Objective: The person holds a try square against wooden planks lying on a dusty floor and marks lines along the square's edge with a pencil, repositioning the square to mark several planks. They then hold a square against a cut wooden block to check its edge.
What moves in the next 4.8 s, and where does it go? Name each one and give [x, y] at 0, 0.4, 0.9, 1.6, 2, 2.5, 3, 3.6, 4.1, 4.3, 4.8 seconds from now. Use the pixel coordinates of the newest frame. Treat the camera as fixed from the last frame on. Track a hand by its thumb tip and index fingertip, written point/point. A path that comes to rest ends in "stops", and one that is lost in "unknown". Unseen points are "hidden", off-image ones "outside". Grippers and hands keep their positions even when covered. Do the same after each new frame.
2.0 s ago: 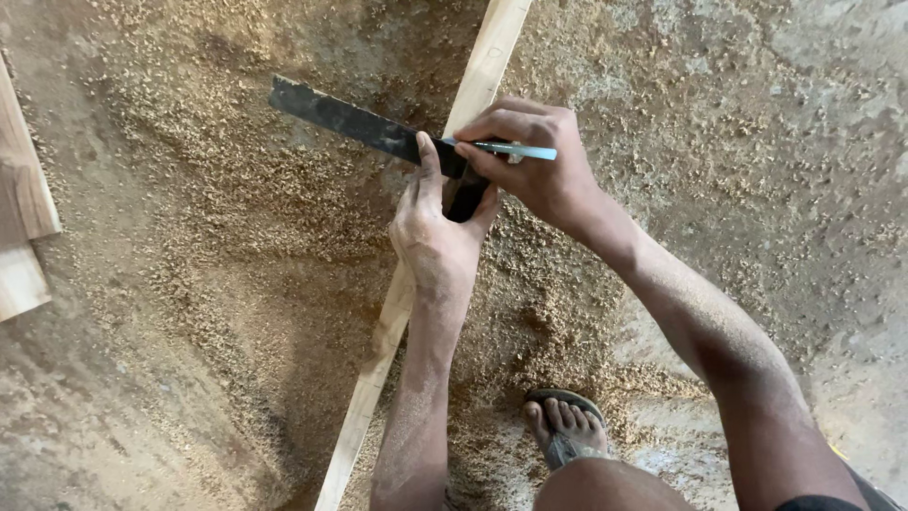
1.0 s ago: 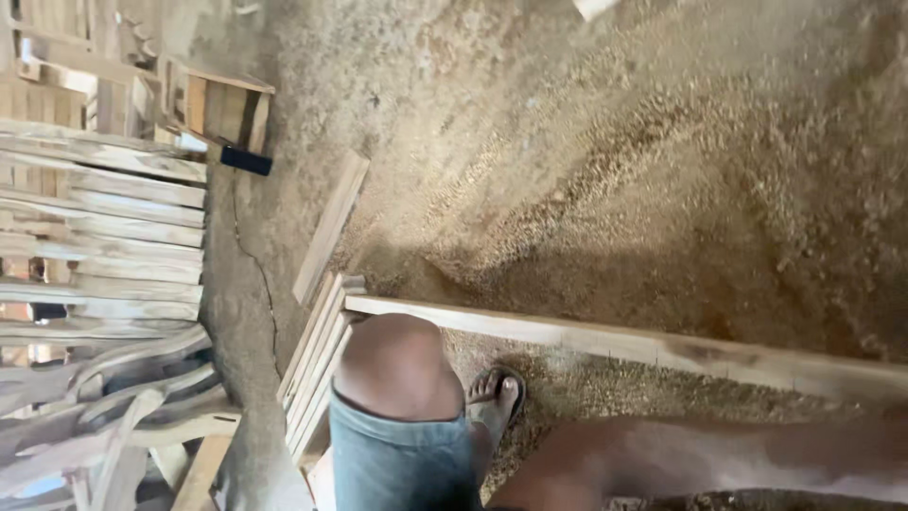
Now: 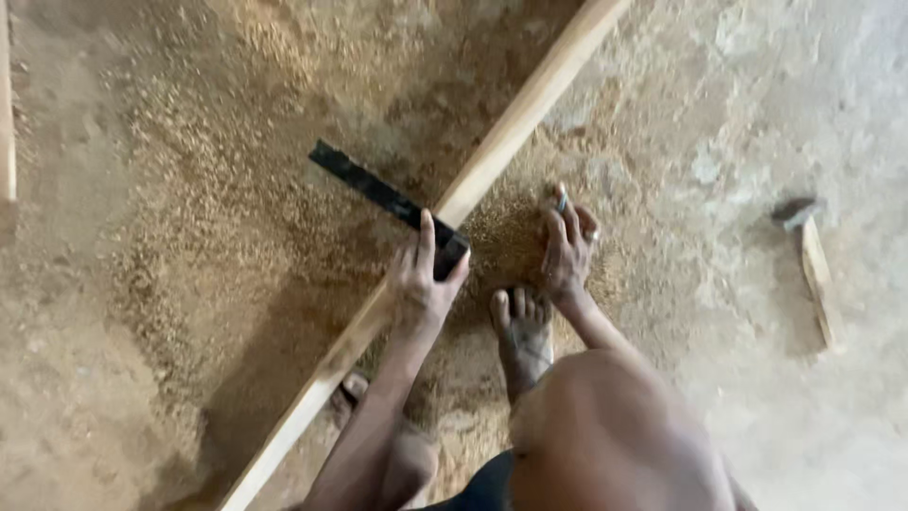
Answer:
black try square: [393, 202] [404, 185] [411, 178] stops
light blue pencil: [562, 207] [555, 227] [513, 231] [513, 238] [514, 237] [523, 229] [518, 233] [537, 220] [514, 211] [510, 210] [566, 239]
left hand: [469, 251]/[425, 208] [478, 244]/[438, 199] [482, 236]/[449, 185] [483, 235]/[451, 182] [485, 236]/[452, 180] [487, 235]/[452, 179] [489, 234]/[453, 178] [491, 233]/[453, 178] [485, 243]/[451, 184] [485, 243]/[451, 180] [490, 235]/[452, 182]
right hand: [529, 217]/[538, 178] [531, 211]/[537, 191] [488, 214]/[488, 203] [480, 224]/[483, 208] [481, 222]/[483, 207] [492, 217]/[492, 199] [486, 221]/[492, 194] [502, 201]/[501, 195] [483, 201]/[489, 189] [481, 201]/[485, 187] [530, 215]/[518, 209]

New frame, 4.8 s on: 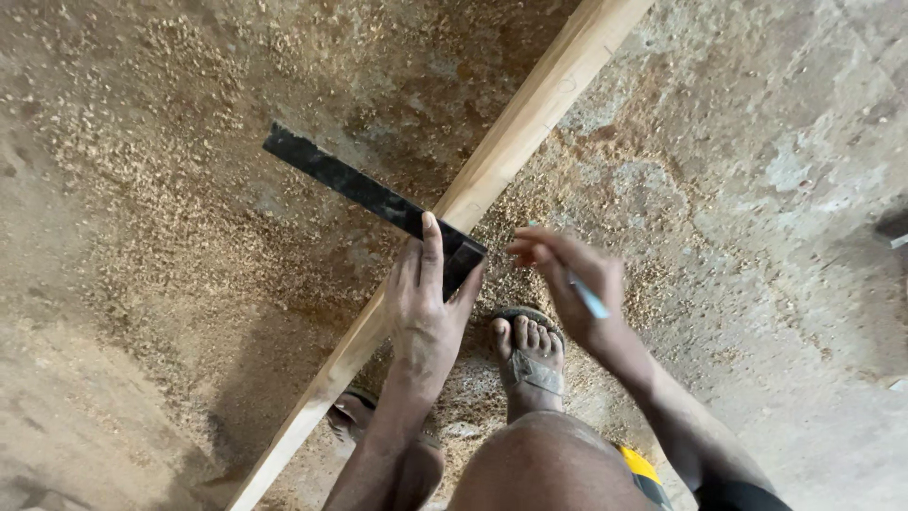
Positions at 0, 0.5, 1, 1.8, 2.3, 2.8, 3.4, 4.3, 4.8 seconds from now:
black try square: [382, 202] [391, 185] [411, 154] [414, 150] stops
light blue pencil: [575, 284] [525, 267] [547, 240] [553, 240] [554, 240] [591, 245] [552, 231] [571, 218] [546, 202]
left hand: [481, 267]/[426, 214] [488, 254]/[437, 196] [509, 230]/[460, 163] [512, 229]/[463, 159] [512, 227]/[462, 158] [518, 225]/[461, 157] [511, 226]/[461, 157] [515, 225]/[460, 160] [517, 236]/[462, 161]
right hand: [529, 251]/[515, 240] [489, 245]/[483, 229] [508, 217]/[504, 203] [512, 213]/[509, 201] [512, 212]/[510, 200] [570, 188]/[549, 178] [527, 202]/[517, 184] [528, 197]/[530, 183] [501, 186]/[511, 170]

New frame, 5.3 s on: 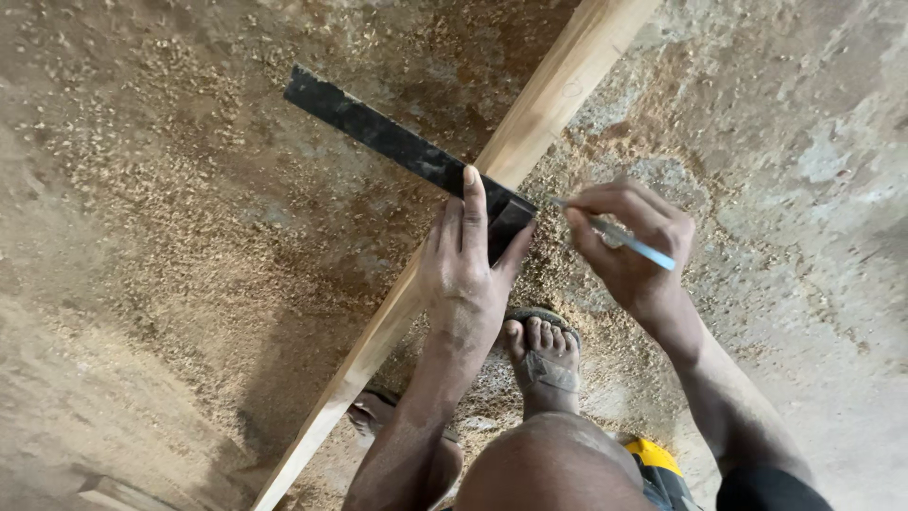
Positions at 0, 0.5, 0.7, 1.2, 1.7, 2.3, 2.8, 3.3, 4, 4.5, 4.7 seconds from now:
black try square: [421, 156] [424, 140] [439, 118] [451, 97] [446, 103] [447, 103] [453, 101] [453, 98] [453, 98] [468, 68] [483, 33]
light blue pencil: [614, 234] [570, 231] [590, 212] [601, 202] [595, 205] [600, 200] [626, 211] [612, 158] [682, 181] [619, 182] [636, 159]
left hand: [531, 233]/[468, 172] [529, 222]/[478, 154] [543, 202]/[492, 130] [555, 191]/[508, 112] [551, 194]/[503, 114] [549, 185]/[503, 110] [564, 181]/[505, 107] [563, 182]/[503, 108] [571, 186]/[503, 112] [572, 162]/[524, 74] [592, 132]/[548, 39]
right hand: [569, 205]/[573, 201] [527, 208]/[533, 178] [545, 184]/[549, 156] [559, 169]/[562, 141] [550, 173]/[557, 140] [547, 166]/[554, 140] [596, 144]/[581, 126] [558, 140]/[568, 118] [629, 144]/[627, 145] [574, 143]/[579, 115] [595, 112]/[600, 83]

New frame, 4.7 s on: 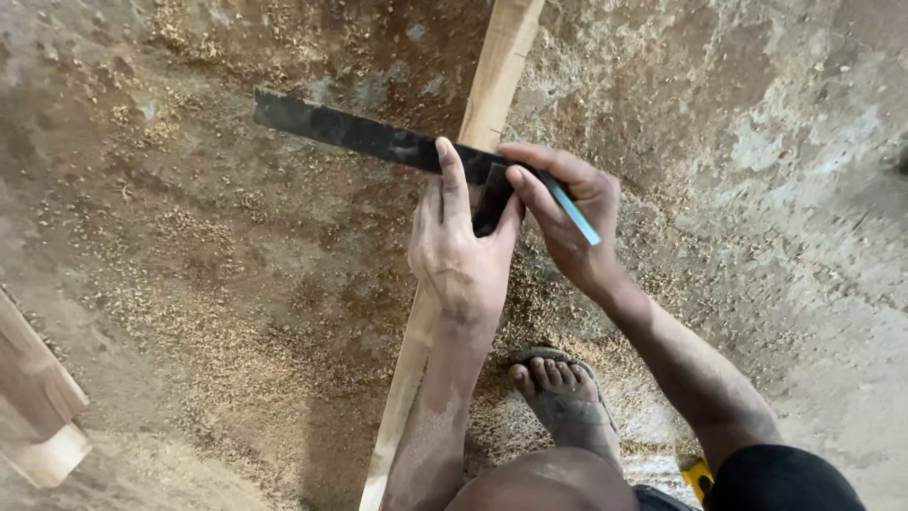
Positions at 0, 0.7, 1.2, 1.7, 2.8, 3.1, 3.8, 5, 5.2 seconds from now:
black try square: [394, 143] [401, 121] [399, 121] [403, 119] [398, 124] [358, 112] [324, 104] [400, 124] [400, 124]
light blue pencil: [563, 202] [569, 177] [566, 175] [591, 151] [358, 274] [269, 252] [331, 203] [543, 136] [562, 140]
left hand: [518, 189]/[440, 137] [529, 174]/[448, 114] [524, 176]/[445, 117] [533, 164]/[446, 111] [510, 173]/[453, 147] [517, 200]/[460, 175] [507, 190]/[465, 180] [529, 173]/[447, 115] [534, 170]/[443, 120]
right hand: [513, 173]/[510, 148] [518, 152]/[513, 127] [514, 151]/[509, 127] [557, 113]/[536, 94] [331, 293]/[377, 286] [289, 257]/[319, 244] [309, 222]/[361, 212] [507, 134]/[494, 125] [525, 142]/[515, 140]

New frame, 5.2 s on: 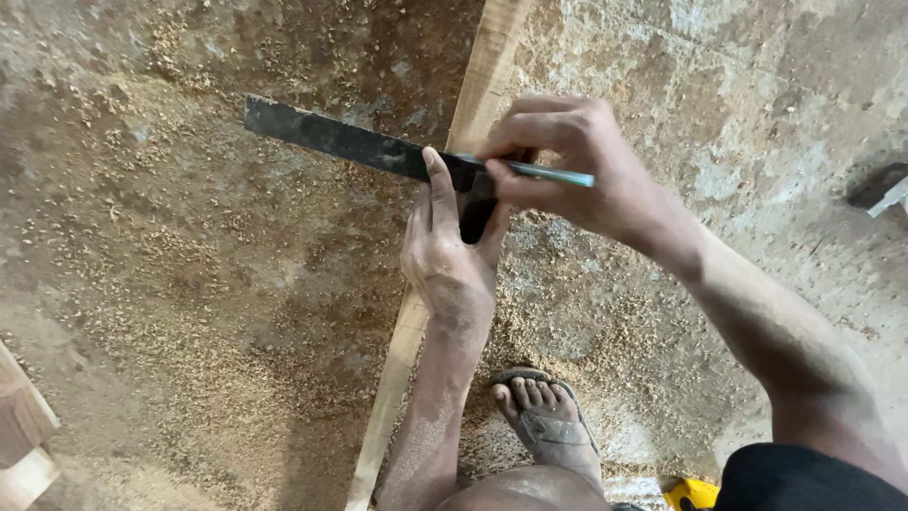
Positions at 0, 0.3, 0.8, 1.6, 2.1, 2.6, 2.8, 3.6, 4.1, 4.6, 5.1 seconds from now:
black try square: [383, 152] [384, 151] [387, 162] [403, 99] [406, 96] [403, 85] [395, 87] [412, 77] [410, 88] [407, 91] [405, 98]
light blue pencil: [533, 170] [678, 187] [649, 148] [649, 112] [648, 108] [667, 153] [690, 146] [610, 135] [597, 127] [587, 132] [584, 146]
left hand: [510, 196]/[423, 150] [504, 192]/[425, 151] [501, 201]/[424, 158] [524, 147]/[444, 86] [529, 134]/[456, 75] [554, 99]/[437, 26] [568, 74]/outside [544, 108]/[449, 14] [544, 131]/[448, 46] [537, 127]/[450, 42] [538, 140]/[449, 56]
right hand: [499, 171]/[490, 169] [617, 148]/[597, 145] [608, 131]/[605, 114] [598, 115]/[602, 86] [586, 111]/[591, 74] [587, 112]/[589, 50] [587, 143]/[585, 51] [490, 19]/outside [492, 51]/[482, 28] [489, 63]/[484, 44] [497, 72]/[489, 55]

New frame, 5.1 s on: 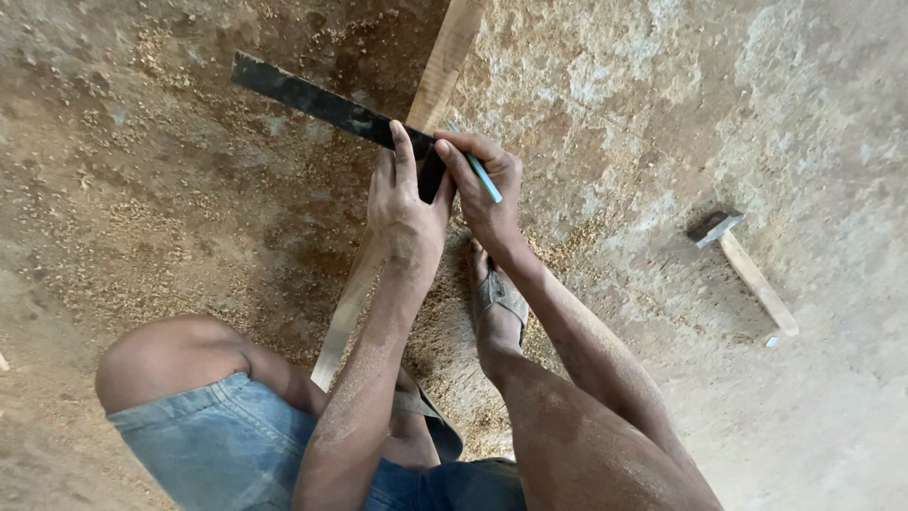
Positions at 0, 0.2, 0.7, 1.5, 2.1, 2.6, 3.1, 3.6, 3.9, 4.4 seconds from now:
black try square: [355, 119] [355, 119] [353, 119] [354, 118] [355, 118] [349, 118] [315, 152] [359, 80] [364, 65] [364, 66]
light blue pencil: [481, 175] [479, 169] [469, 170] [468, 143] [455, 145] [556, 170] [450, 194] [491, 138] [498, 127] [498, 126]
left hand: [460, 158]/[391, 92] [458, 156]/[389, 92] [458, 154]/[390, 88] [459, 152]/[389, 97] [458, 165]/[389, 100] [462, 145]/[380, 79] [442, 154]/[332, 68] [475, 112]/[396, 26] [479, 92]/[403, 9] [478, 97]/[405, 11]
right hand: [423, 114]/[419, 100] [423, 116]/[419, 101] [424, 116]/[425, 90] [423, 127]/[423, 114] [419, 135]/[419, 129] [501, 98]/[477, 88] [345, 148]/[340, 126] [422, 70]/[419, 35] [436, 59]/[427, 34] [432, 59]/[426, 36]

